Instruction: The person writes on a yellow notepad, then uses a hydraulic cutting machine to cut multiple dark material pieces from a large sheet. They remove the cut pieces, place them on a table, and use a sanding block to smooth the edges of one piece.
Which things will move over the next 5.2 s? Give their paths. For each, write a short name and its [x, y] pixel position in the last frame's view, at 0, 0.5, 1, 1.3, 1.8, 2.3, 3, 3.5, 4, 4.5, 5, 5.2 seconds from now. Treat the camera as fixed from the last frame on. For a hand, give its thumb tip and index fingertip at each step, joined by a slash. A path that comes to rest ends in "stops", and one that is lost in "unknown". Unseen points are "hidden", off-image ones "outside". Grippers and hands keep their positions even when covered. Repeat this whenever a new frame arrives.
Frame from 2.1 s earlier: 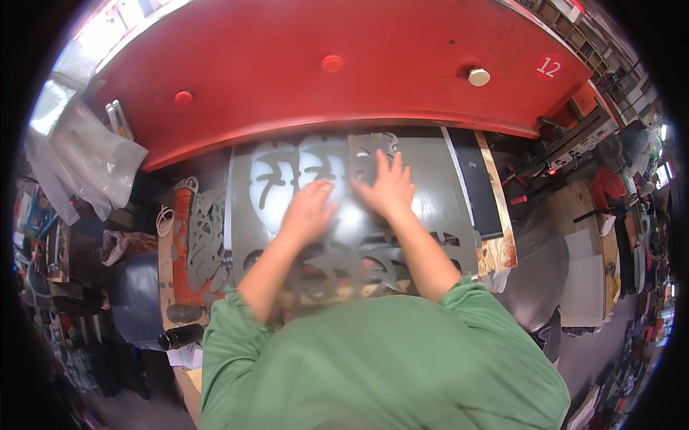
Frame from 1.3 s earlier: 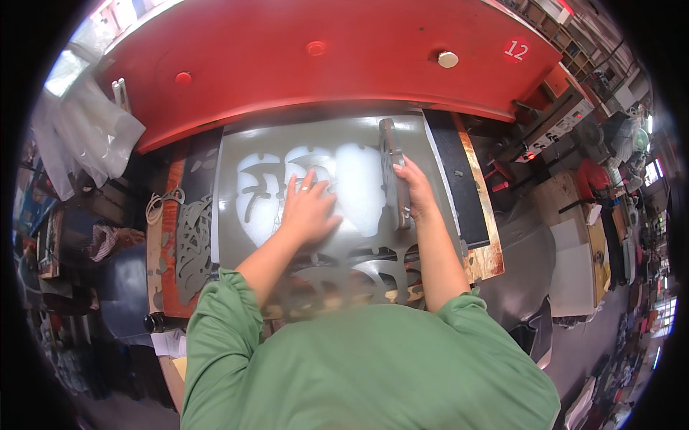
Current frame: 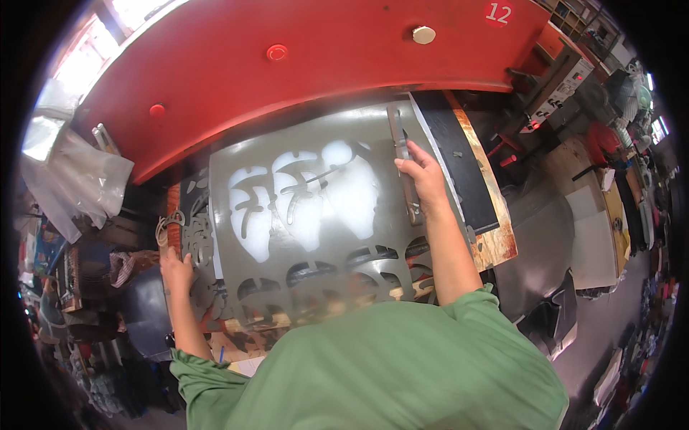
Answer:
metal cutting die: [405, 164] [402, 159] [395, 148] [385, 127] [385, 127] [385, 127] [385, 127] [385, 127] [398, 161] [439, 160] [434, 161] [432, 160]
dark gray sheet with cutouts: [326, 220] [326, 220] [329, 212] [327, 196] [324, 171] [343, 218] stops
sliding press tray with white cutting board: [326, 204] [326, 204] [329, 193] [325, 177] [319, 155] [318, 137] [321, 130] [323, 151] [339, 204] stops
gray openwork cut piece: hidden hidden hidden hidden hidden hidden hidden hidden hidden hidden [414, 192] [354, 183]
left hand: [184, 251]/[176, 245] [321, 276]/[307, 247] [313, 245]/[307, 220] [304, 230]/[301, 206] [329, 247]/[315, 227] [308, 185]/[299, 163] [308, 183]/[295, 161] [328, 241]/[311, 224] [385, 226]/[385, 202] [389, 229]/[381, 207] [414, 159]/[411, 162] [341, 141]/[335, 148]
right hand: [397, 161]/[404, 143] [386, 184]/[397, 153] [394, 176]/[409, 151] [385, 223]/[393, 211] [395, 211]/[393, 196] [407, 34]/[408, 40] [380, 154]/[389, 145] [412, 181]/[418, 184] [380, 188]/[395, 153] [450, 145]/[433, 149] [439, 150]/[426, 144] [434, 146]/[426, 141]

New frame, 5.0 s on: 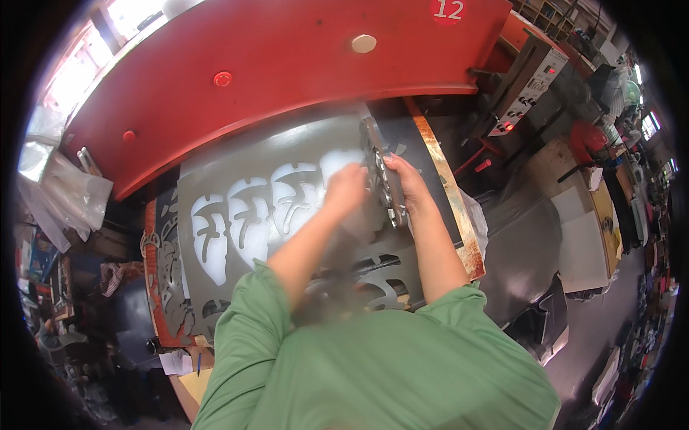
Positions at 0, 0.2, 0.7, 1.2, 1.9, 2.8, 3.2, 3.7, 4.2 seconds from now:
metal cutting die: [383, 172] [381, 170] [380, 173] [378, 173] [385, 169] [402, 171] [422, 183] [428, 187] [428, 187]
gray openwork cut piece: [364, 204] [303, 198] [297, 202] [319, 200] [339, 221] [329, 208] [323, 204] [325, 203] [328, 202]
left hand: [362, 171]/[361, 174] [289, 158]/[285, 164] [289, 175]/[283, 171] [336, 155]/[326, 160] [351, 187]/[345, 191] [325, 161]/[323, 170] [328, 151]/[333, 149] [325, 151]/[328, 149] [359, 153]/[344, 167]
right hand: [386, 160]/[377, 154] [381, 157]/[377, 152] [383, 158]/[374, 160] [380, 159]/[376, 156] [403, 154]/[385, 155] [424, 158]/[402, 155] [415, 183]/[429, 167] [354, 162]/[357, 155] [362, 163]/[361, 156]

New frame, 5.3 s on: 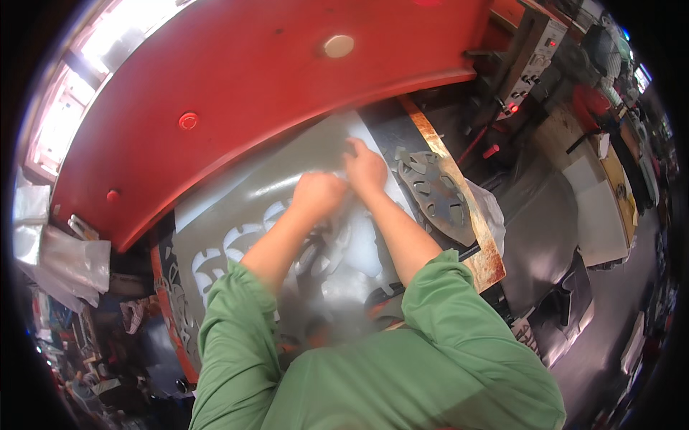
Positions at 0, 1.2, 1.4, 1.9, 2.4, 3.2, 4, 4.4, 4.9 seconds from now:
dark gray sheet with cutouts: [298, 253] [284, 290] [300, 277] [294, 302] [358, 331] outside outside [473, 426] [494, 414]
gray openwork cut piece: [321, 242] [182, 362] [190, 319] hidden hidden hidden hidden hidden hidden
left hand: [342, 193]/[332, 196] [114, 328]/[117, 324] [141, 276]/[134, 284] [222, 301]/[199, 289] [222, 295]/[215, 279] outside [396, 414]/[404, 414] [406, 359]/[413, 352] [392, 311]/[391, 306]
right hand: [346, 156]/[351, 142] [303, 283]/[295, 256] [400, 232]/[424, 206] [413, 325]/[425, 299] [450, 380]/[448, 368] unknown

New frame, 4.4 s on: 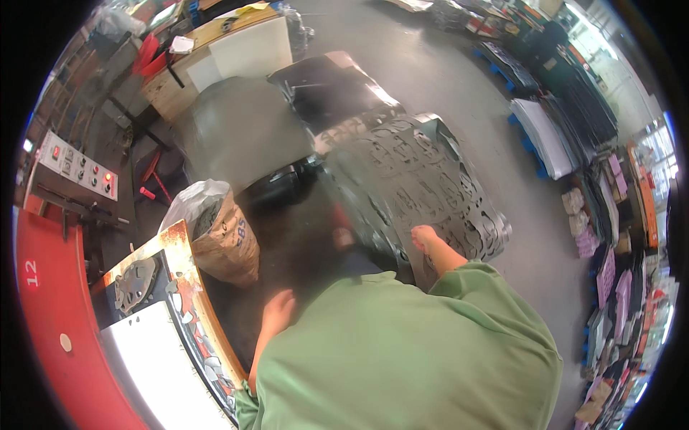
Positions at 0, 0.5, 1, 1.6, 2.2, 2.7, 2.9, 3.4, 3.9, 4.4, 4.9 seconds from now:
dark gray sheet with cutouts: [415, 193] [415, 163] [413, 155] [420, 145] [383, 142] [378, 132] stops
uncut dark gray sheet: [239, 131] [239, 131] [239, 131] [239, 131] [239, 131] [239, 131] [249, 146] [242, 140] [227, 117] [221, 121] [221, 116]
left hand: [292, 301]/[289, 291] [272, 299]/[271, 299] [267, 265]/[266, 266] [278, 229]/[277, 230] [292, 221]/[289, 226] [310, 212]/[309, 216] [304, 214]/[304, 219] [298, 216]/[297, 220] [267, 206]/[274, 213] [214, 172]/[224, 173] [206, 135]/[208, 146]
right hand: [411, 230]/[411, 230] [383, 155]/[385, 156] [393, 138]/[404, 143] [390, 139]/[402, 141] [359, 133]/[376, 134] [310, 166]/[313, 168] [314, 156]/[318, 164] [316, 157]/[322, 164] [267, 81]/[269, 87] [274, 83]/[276, 86] [235, 57]/[239, 61]

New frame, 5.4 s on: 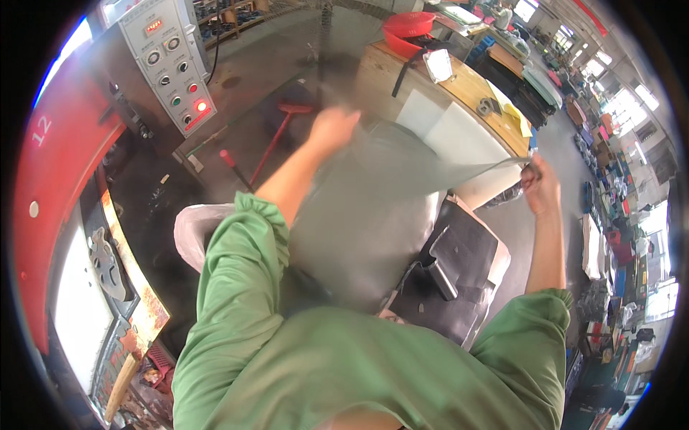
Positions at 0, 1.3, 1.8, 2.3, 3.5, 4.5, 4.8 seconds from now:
uncut dark gray sheet: [371, 204] [391, 316] [329, 412] [154, 392] [80, 357] [88, 334] [83, 326]
left hand: [357, 118]/[343, 122] [252, 285]/[239, 269] [217, 370]/[224, 364] [161, 410]/[155, 400] [112, 416]/[116, 412] [87, 400]/[88, 397] [100, 414]/[102, 413]
right hand: [534, 155]/[533, 161] [636, 325]/[632, 314] unknown

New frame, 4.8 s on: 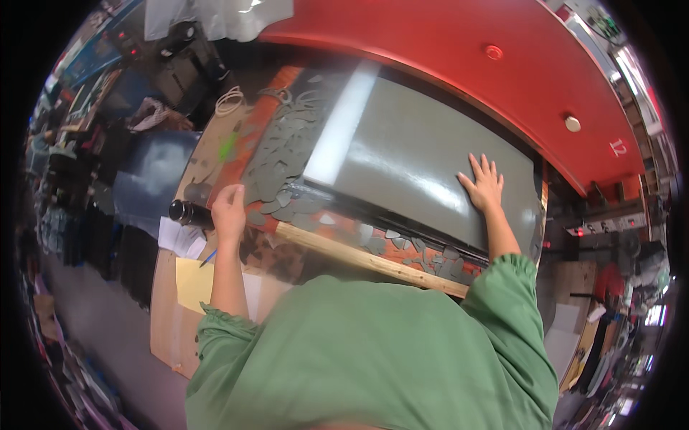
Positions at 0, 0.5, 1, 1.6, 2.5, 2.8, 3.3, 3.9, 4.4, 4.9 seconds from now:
stack of gray cut pieces: [280, 150] [287, 144] [284, 140] [291, 136] [276, 130] [312, 87] [343, 81] [278, 149] [291, 126] [278, 133]
left hand: [240, 188]/[240, 187] [283, 185]/[242, 169] [268, 174]/[244, 147] [259, 165]/[253, 160] [251, 122]/[266, 120] [259, 144]/[250, 137] [260, 158]/[257, 153] [266, 105]/[262, 92] [290, 132]/[277, 112] [277, 131]/[265, 120]
right hand: [459, 178]/[473, 157] [389, 171]/[406, 146] [300, 174]/[290, 167] [312, 112]/[314, 112] [286, 141]/[296, 127] [336, 47]/[338, 44] [369, 49]/[366, 46] [287, 100]/[276, 93] [293, 120]/[293, 103] [285, 150]/[289, 126]

